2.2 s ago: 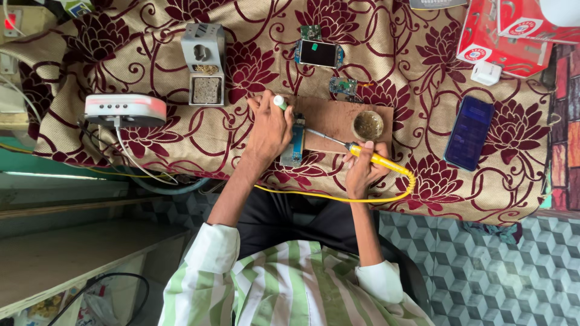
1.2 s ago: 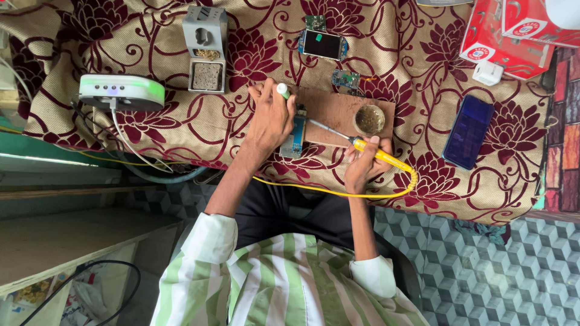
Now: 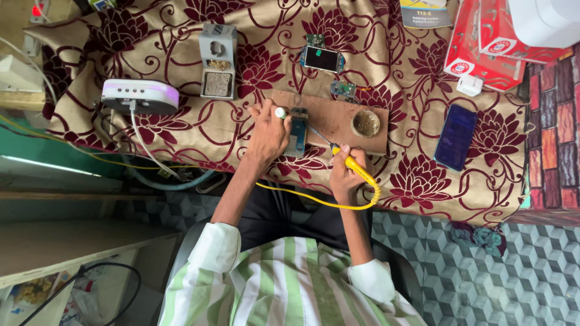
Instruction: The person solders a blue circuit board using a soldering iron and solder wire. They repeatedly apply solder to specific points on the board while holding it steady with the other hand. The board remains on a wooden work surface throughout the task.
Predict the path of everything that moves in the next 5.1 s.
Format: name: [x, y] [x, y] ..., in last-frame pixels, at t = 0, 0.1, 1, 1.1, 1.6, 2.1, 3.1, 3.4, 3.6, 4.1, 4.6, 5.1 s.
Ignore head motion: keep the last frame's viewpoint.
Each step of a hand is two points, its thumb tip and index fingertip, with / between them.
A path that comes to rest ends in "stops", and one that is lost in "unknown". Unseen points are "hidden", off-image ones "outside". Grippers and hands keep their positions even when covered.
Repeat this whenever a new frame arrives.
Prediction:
yellow soldering iron: [344, 157] [345, 157] [385, 185] [377, 181] [365, 173] [366, 177] [366, 177] [354, 169] [353, 164] [356, 155] [352, 149] [375, 163]
green screwdriver with white cap: [284, 115] [275, 127] [279, 138] [272, 126] [271, 114] [265, 127] [283, 110] [277, 123] [279, 127] [285, 147] [283, 162] [260, 149]
long blue circuit board: [297, 132] [297, 133] [314, 130] [314, 130] [314, 130] [314, 130] [314, 130] [314, 130] [314, 130] [314, 130] [299, 118] [293, 118]
left hand: [288, 115]/[284, 115] [283, 127]/[283, 125] [287, 135]/[288, 136] [277, 127]/[280, 125] [275, 113]/[274, 110] [263, 128]/[272, 124] [287, 114]/[290, 113] [281, 123]/[284, 122] [281, 127]/[284, 122] [281, 148]/[285, 138] [284, 163]/[287, 157] [262, 148]/[265, 138]
right hand: [344, 146]/[344, 152] [345, 148]/[344, 154] [379, 186]/[389, 176] [371, 180]/[382, 170] [368, 178]/[367, 167] [370, 182]/[369, 170] [370, 182]/[368, 171] [356, 171]/[353, 161] [354, 165]/[351, 156] [358, 155]/[354, 148] [354, 148]/[349, 141] [383, 164]/[376, 155]

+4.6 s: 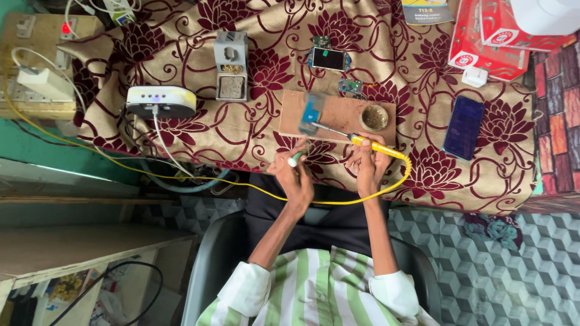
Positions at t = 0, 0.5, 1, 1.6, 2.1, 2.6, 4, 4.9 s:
yellow soldering iron: [364, 142] [388, 154] [374, 140] [377, 162] [383, 181] [393, 181] [370, 159] [363, 146]
green screwdriver with white cap: [297, 157] [275, 144] [278, 112] [275, 102] [289, 86] [303, 104] [293, 101] [290, 97]
left hand: [298, 157]/[302, 151] [278, 143]/[279, 133] [277, 118]/[281, 107] [273, 105]/[278, 100] [290, 92]/[290, 87] [300, 115]/[310, 103] [296, 105]/[302, 104] [290, 97]/[300, 96]
right hand: [367, 140]/[361, 134] [396, 154]/[388, 147] [376, 139]/[374, 131] [381, 164]/[376, 156] [392, 186]/[385, 175] [408, 186]/[397, 174] [376, 155]/[368, 155] [363, 141]/[359, 140]

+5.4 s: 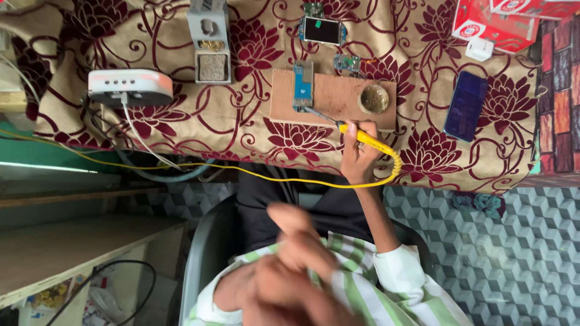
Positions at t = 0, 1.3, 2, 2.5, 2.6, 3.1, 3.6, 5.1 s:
yellow soldering iron: [354, 132] [352, 129] [362, 126] [369, 133] [373, 132] [378, 122] [369, 131] [372, 134]
green screwdriver with white cap: hidden [261, 103] [286, 64] [288, 70] [288, 70] [291, 69] [295, 75] [298, 78]
left hand: [254, 208]/[271, 206] [262, 102]/[280, 105] [283, 64]/[296, 70] [288, 68]/[296, 77] [291, 70]/[297, 76] [296, 71]/[300, 75] [299, 79]/[304, 74] [303, 82]/[307, 82]
right hand: [351, 126]/[350, 124] [349, 124]/[348, 123] [359, 115]/[356, 122] [379, 125]/[368, 133] [384, 125]/[371, 130] [394, 116]/[379, 118] [384, 123]/[366, 125] [383, 125]/[370, 128]

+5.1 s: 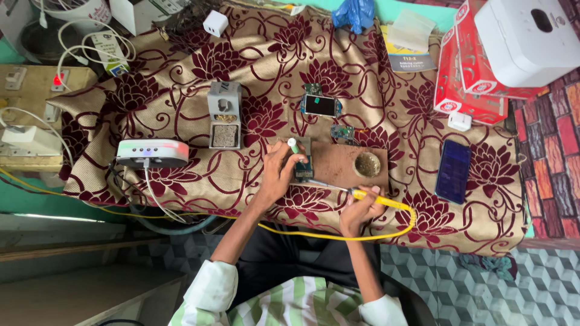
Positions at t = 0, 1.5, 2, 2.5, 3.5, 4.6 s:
yellow soldering iron: [365, 196] [373, 201] [372, 201] [408, 208] [385, 228] [347, 194]
green screwdriver with white cap: [295, 149] [296, 150] [297, 150] [298, 147] [277, 164] [291, 164]
left hand: [299, 153]/[303, 152] [303, 155]/[304, 155] [302, 155]/[303, 154] [302, 152]/[303, 149] [257, 185]/[273, 176] [349, 223]/[359, 223]
right hand: [375, 188]/[364, 190] [390, 197]/[371, 198] [385, 196]/[368, 197] [417, 210]/[407, 207] [371, 228]/[390, 229] [430, 190]/[481, 190]

